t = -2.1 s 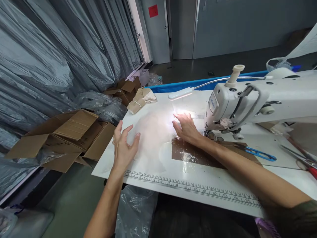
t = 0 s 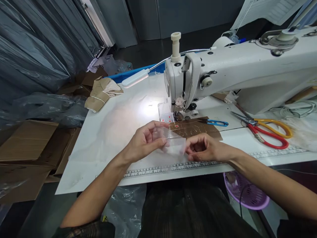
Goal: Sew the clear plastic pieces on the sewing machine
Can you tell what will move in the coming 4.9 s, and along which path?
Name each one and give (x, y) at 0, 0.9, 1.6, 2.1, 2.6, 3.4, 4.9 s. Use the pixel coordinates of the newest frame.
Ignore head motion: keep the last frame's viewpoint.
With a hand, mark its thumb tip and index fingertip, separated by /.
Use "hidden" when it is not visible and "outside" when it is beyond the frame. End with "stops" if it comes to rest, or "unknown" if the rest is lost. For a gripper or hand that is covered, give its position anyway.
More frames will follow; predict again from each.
clear plastic piece: (172, 143) (163, 137) (177, 137) (168, 138) (164, 133) (174, 133) (175, 136)
left hand: (171, 141)/(170, 128) (153, 129)/(151, 132) (177, 132)/(176, 134) (168, 128)/(167, 130) unknown
right hand: (187, 163)/(185, 158) (177, 141)/(171, 136) (185, 126)/(180, 124) (175, 137)/(179, 143) (176, 130)/(173, 125) (181, 129)/(173, 126) (185, 136)/(174, 136)

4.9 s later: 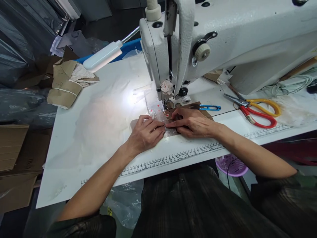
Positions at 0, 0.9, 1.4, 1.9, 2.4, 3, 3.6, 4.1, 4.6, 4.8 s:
clear plastic piece: (166, 128) (162, 126) (163, 125) (165, 125) (164, 120) (163, 119) (165, 122) stops
left hand: (163, 131)/(165, 132) (164, 133)/(161, 119) (163, 132)/(161, 117) (164, 125)/(164, 116) (163, 118)/(165, 108) (164, 118)/(165, 109) (163, 129)/(165, 125) (164, 124)/(163, 126) stops
right hand: (176, 127)/(165, 128) (177, 127)/(166, 129) (177, 128)/(166, 129) (176, 127)/(166, 128) (175, 121)/(165, 120) stops

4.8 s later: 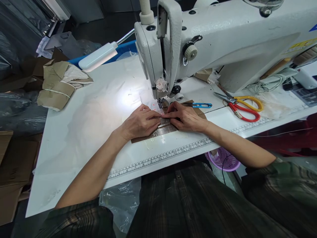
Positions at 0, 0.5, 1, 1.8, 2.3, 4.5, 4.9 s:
clear plastic piece: (162, 120) (163, 119) (159, 117) (158, 115) (157, 110) (147, 87) hidden
left hand: (159, 121)/(159, 124) (160, 122)/(160, 123) (159, 126)/(161, 125) (159, 124)/(160, 116) (161, 123)/(159, 110) (148, 95)/(152, 92) (122, 112)/(124, 114)
right hand: (171, 119)/(160, 118) (171, 119)/(161, 119) (170, 119)/(161, 117) (168, 116)/(161, 112) (170, 111)/(166, 111) (183, 113)/(176, 110) (182, 120)/(176, 115)

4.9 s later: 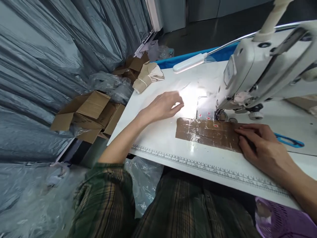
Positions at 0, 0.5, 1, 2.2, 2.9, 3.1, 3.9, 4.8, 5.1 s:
clear plastic piece: (186, 102) (190, 144) (217, 140) (158, 112) hidden hidden hidden hidden hidden
clear plastic piece: hidden hidden hidden hidden hidden hidden (162, 81) (154, 75) (161, 76)
left hand: (184, 107)/(182, 109) (202, 161)/(196, 162) (215, 129)/(215, 124) (160, 103)/(157, 103) (147, 85)/(146, 87) (162, 82)/(159, 86) (150, 70)/(158, 66) (147, 57)/(153, 54) (155, 60)/(156, 61)
right hand: (241, 140)/(233, 132) (240, 139)/(231, 130) (248, 134)/(239, 127) (200, 139)/(191, 135) (201, 137)/(193, 135) stops

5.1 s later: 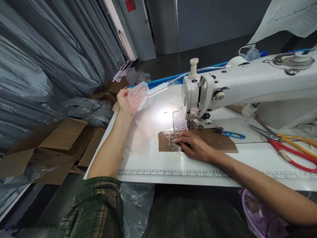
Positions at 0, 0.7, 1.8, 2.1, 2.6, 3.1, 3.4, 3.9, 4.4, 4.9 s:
clear plastic piece: (138, 100) (117, 141) (182, 145) (179, 142) (200, 141) (200, 150) (193, 143) (182, 142) (175, 139) (177, 138)
left hand: (130, 90)/(131, 91) (112, 129)/(110, 133) (189, 140)/(181, 140) (182, 132)/(175, 133) (175, 126)/(174, 124) (204, 146)/(201, 144) (193, 144)/(183, 145) (183, 136)/(171, 133) (171, 121)/(171, 119) (178, 107)/(178, 107)
right hand: (181, 145)/(174, 146) (181, 148)/(175, 147) (190, 125)/(181, 138) (184, 144)/(189, 142) (226, 140)/(220, 140) (216, 135)/(204, 132) (194, 148)/(187, 133) (190, 152)/(187, 148) (188, 133)/(189, 136) (190, 133)/(191, 136)

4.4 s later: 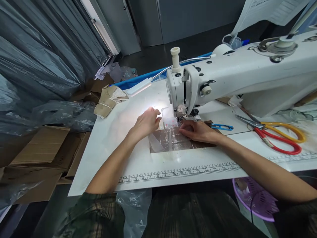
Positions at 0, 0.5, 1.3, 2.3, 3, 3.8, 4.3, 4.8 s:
clear plastic piece: (166, 139) (169, 138) (175, 134) (181, 137) (180, 140) (180, 139) (179, 140) (176, 139)
left hand: (160, 120)/(161, 118) (167, 105)/(167, 104) (172, 129)/(171, 126) (179, 137)/(179, 137) (176, 137)/(178, 139) (176, 138)/(178, 140) (177, 139)/(178, 140) (174, 132)/(175, 131)
right hand: (179, 132)/(181, 133) (181, 131)/(183, 133) (183, 135)/(186, 132) (185, 135)/(177, 129) (186, 135)/(178, 132) (190, 133)/(181, 130) (187, 140)/(178, 138) (187, 141)/(179, 139)

